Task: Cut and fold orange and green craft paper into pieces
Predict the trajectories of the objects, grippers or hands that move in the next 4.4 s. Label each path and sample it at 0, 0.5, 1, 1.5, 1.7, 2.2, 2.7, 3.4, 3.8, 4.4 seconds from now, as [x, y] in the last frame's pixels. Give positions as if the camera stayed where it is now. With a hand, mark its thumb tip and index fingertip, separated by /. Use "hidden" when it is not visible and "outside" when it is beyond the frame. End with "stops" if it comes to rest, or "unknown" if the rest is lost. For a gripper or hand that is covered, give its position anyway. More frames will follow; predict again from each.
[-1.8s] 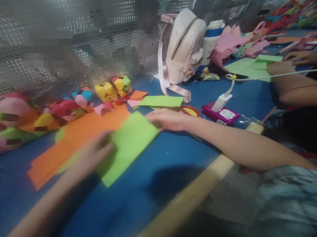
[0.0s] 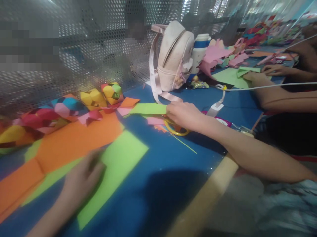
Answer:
narrow green paper strip: [149, 109] [154, 105] [156, 108] [145, 111] [131, 117] [113, 124] [96, 144] [80, 142] stops
left hand: [101, 162]/[103, 153] [100, 162]/[102, 153] [100, 163]/[102, 154] [99, 162]/[103, 153] [100, 162]/[104, 153] [102, 164]/[107, 154] [103, 166]/[109, 156] stops
right hand: [169, 114]/[168, 113] [174, 109]/[175, 111] [168, 119]/[171, 122] [150, 131]/[154, 133] [143, 130]/[144, 132] [136, 135]/[140, 139] [124, 140]/[131, 143] [130, 108]/[127, 104] [132, 109]/[133, 110] unknown

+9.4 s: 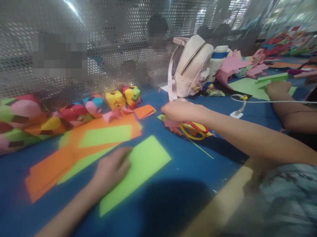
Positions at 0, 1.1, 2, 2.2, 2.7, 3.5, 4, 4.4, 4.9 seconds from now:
large folded green paper sheet: [135, 172] [135, 172] [136, 167] [133, 165] [131, 164] [129, 164] stops
red and black utility knife: hidden [172, 109] [176, 130] [176, 135] [172, 142] [176, 146] [176, 147] [178, 148] [178, 149]
left hand: [124, 159]/[130, 151] [124, 158]/[129, 150] [126, 157]/[124, 161] [123, 155]/[121, 158] [120, 153]/[117, 157] [121, 153]/[117, 156] [122, 154]/[120, 154] [124, 154]/[125, 153] [137, 157]/[129, 158]
right hand: [168, 116]/[165, 116] [176, 111]/[175, 110] [182, 134]/[176, 129] [177, 138]/[171, 130] [175, 143]/[171, 134] [183, 148]/[172, 142] [185, 149]/[174, 143] [187, 150]/[176, 143] [188, 152]/[177, 145]

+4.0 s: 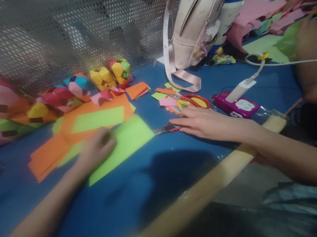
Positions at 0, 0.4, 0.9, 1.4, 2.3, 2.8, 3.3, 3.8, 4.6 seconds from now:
red and black utility knife: [170, 128] [172, 129] [173, 129] [174, 130] [175, 123] [185, 125] [185, 125] [185, 125] [173, 124]
left hand: [113, 138]/[112, 138] [116, 137]/[118, 136] [130, 139]/[123, 141] [133, 143]/[143, 137] [139, 153]/[141, 137] [155, 173]/[159, 145] [142, 192]/[136, 162] [121, 204]/[115, 174] [146, 142]/[135, 125]
right hand: [180, 129]/[169, 123] [182, 130]/[171, 123] [183, 132]/[172, 125] [183, 133]/[172, 126] [181, 125]/[178, 119] [144, 184]/[132, 150] [152, 181]/[145, 143] [151, 171]/[153, 138] [177, 128]/[174, 124]

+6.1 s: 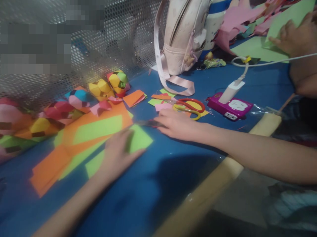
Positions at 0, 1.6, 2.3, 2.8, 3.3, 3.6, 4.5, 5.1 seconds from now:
red and black utility knife: [156, 124] hidden hidden [169, 142] [168, 145] [166, 147] [161, 152] [159, 155]
left hand: [144, 147]/[133, 132] [138, 149]/[135, 138] [137, 147]/[135, 137] stops

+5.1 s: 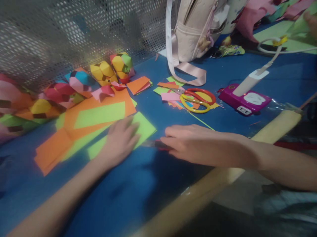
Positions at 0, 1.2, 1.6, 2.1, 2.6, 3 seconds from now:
red and black utility knife: [161, 145] [162, 146] [161, 147] [158, 149] [155, 153] [155, 154]
left hand: [138, 134]/[138, 126] [131, 145]/[139, 134] stops
right hand: [172, 150]/[171, 150] [169, 151]/[169, 149] [168, 153]/[166, 151] [166, 156]/[164, 153] [163, 159]/[161, 156] [160, 161]/[158, 158]

